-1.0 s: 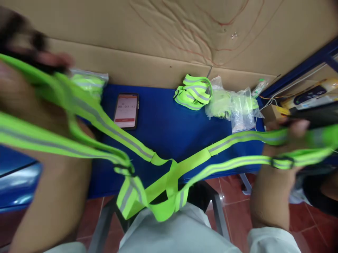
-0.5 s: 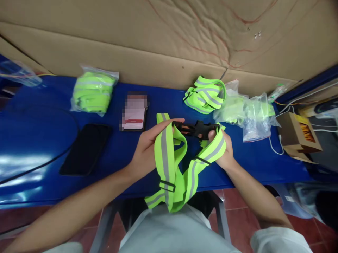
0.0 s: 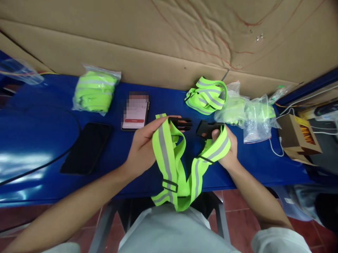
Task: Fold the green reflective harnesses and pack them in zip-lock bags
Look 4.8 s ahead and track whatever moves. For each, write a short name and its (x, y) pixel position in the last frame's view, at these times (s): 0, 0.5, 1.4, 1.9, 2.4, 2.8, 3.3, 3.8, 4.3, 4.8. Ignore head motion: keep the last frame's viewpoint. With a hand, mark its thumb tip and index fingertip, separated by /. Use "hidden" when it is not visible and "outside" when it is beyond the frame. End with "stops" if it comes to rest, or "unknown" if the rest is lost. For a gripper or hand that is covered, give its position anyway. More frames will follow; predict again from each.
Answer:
left hand: (175, 132)/(180, 120) (170, 130)/(174, 117) (190, 148)/(187, 135) (182, 148)/(182, 120) (192, 164)/(197, 146) (186, 142)/(186, 151) (192, 149)/(191, 141) (193, 158)/(193, 153) (198, 169)/(197, 167) (191, 170)/(195, 166)
right hand: (211, 131)/(207, 137) (206, 126)/(205, 131) (199, 134)/(198, 125) (191, 151)/(185, 136) (201, 136)/(194, 136) (198, 136)/(193, 139) (188, 143)/(183, 131) (192, 150)/(185, 137) (199, 131)/(195, 135) (181, 173)/(178, 146)

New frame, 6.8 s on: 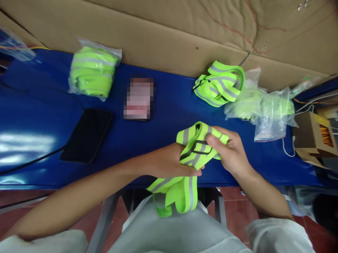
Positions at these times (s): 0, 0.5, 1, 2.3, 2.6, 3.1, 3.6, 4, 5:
green reflective harness: (191, 158) (192, 163) (205, 156) (201, 150) (190, 154) (188, 157) (198, 151) (193, 151) (191, 153)
left hand: (205, 174)/(205, 170) (209, 164)/(210, 170) unknown
right hand: (205, 137)/(201, 139) (203, 139)/(199, 126) (218, 130)/(219, 117) (212, 131)/(213, 121) (199, 151)/(192, 127) (191, 152)/(190, 131) (207, 137)/(208, 144) (205, 131)/(201, 125) (187, 154)/(191, 128)

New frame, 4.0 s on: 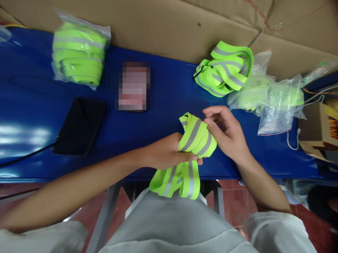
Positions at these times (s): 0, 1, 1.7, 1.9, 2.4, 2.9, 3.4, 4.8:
green reflective harness: (193, 144) (191, 145) (204, 133) (201, 134) (198, 135) (198, 139) (199, 132) (194, 133)
clear zip-lock bag: (278, 108) (278, 108) (278, 108) (278, 108) (278, 108) (278, 108) (278, 108) (273, 114)
left hand: (203, 158)/(202, 162) (201, 166)/(202, 153) (202, 156)/(202, 156) (201, 161)/(202, 160) unknown
right hand: (206, 122)/(201, 115) (186, 147)/(190, 119) (203, 128)/(207, 116) (209, 120)/(202, 124) (203, 118)/(191, 124) (206, 135)/(202, 116) (191, 152)/(193, 118) (260, 136)/(257, 129)

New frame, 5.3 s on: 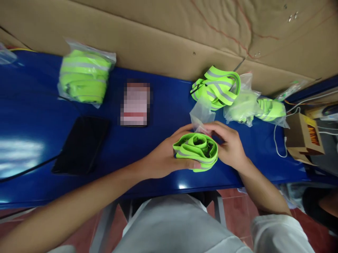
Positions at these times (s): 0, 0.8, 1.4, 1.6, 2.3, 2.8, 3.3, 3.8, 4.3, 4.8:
green reflective harness: (196, 150) (198, 152) (182, 132) (185, 130) (186, 136) (181, 132) (184, 133) (192, 149) (193, 146) (193, 142)
clear zip-lock bag: (202, 115) (209, 119) (206, 119) (204, 112) (206, 118) (203, 119) (204, 123) (211, 127) (213, 123) (215, 125)
left hand: (204, 168)/(203, 138) (206, 166)/(202, 131) (195, 140)/(187, 121) (193, 136)/(186, 117) (193, 135)/(191, 124) (188, 128)/(189, 122) (191, 134)/(188, 120) (201, 155)/(195, 140) (198, 156)/(199, 134) (200, 154)/(189, 128)
right hand: (204, 137)/(199, 128) (210, 139)/(207, 132) (197, 150)/(195, 147) (208, 138)/(210, 131) (205, 135)/(202, 136) (202, 143)/(202, 148) (211, 141)/(211, 148) (202, 149)/(200, 139) (201, 151)/(204, 139) (205, 146)/(208, 141)

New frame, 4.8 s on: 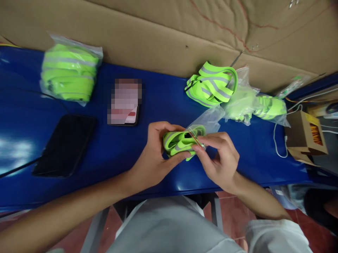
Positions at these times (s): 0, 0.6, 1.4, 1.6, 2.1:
green reflective harness: (183, 143) (190, 152) (185, 147) (181, 138) (187, 138)
clear zip-lock bag: (206, 124) (212, 123) (192, 121) (187, 117) (191, 116)
left hand: (190, 155)/(179, 128) (193, 163)/(198, 132) (191, 144)/(179, 133) (184, 134)/(169, 130) (176, 129)/(172, 131)
right hand: (196, 147)/(197, 142) (191, 157)/(185, 157) (191, 149)/(195, 134) (186, 159)/(196, 136) (190, 149)/(181, 137)

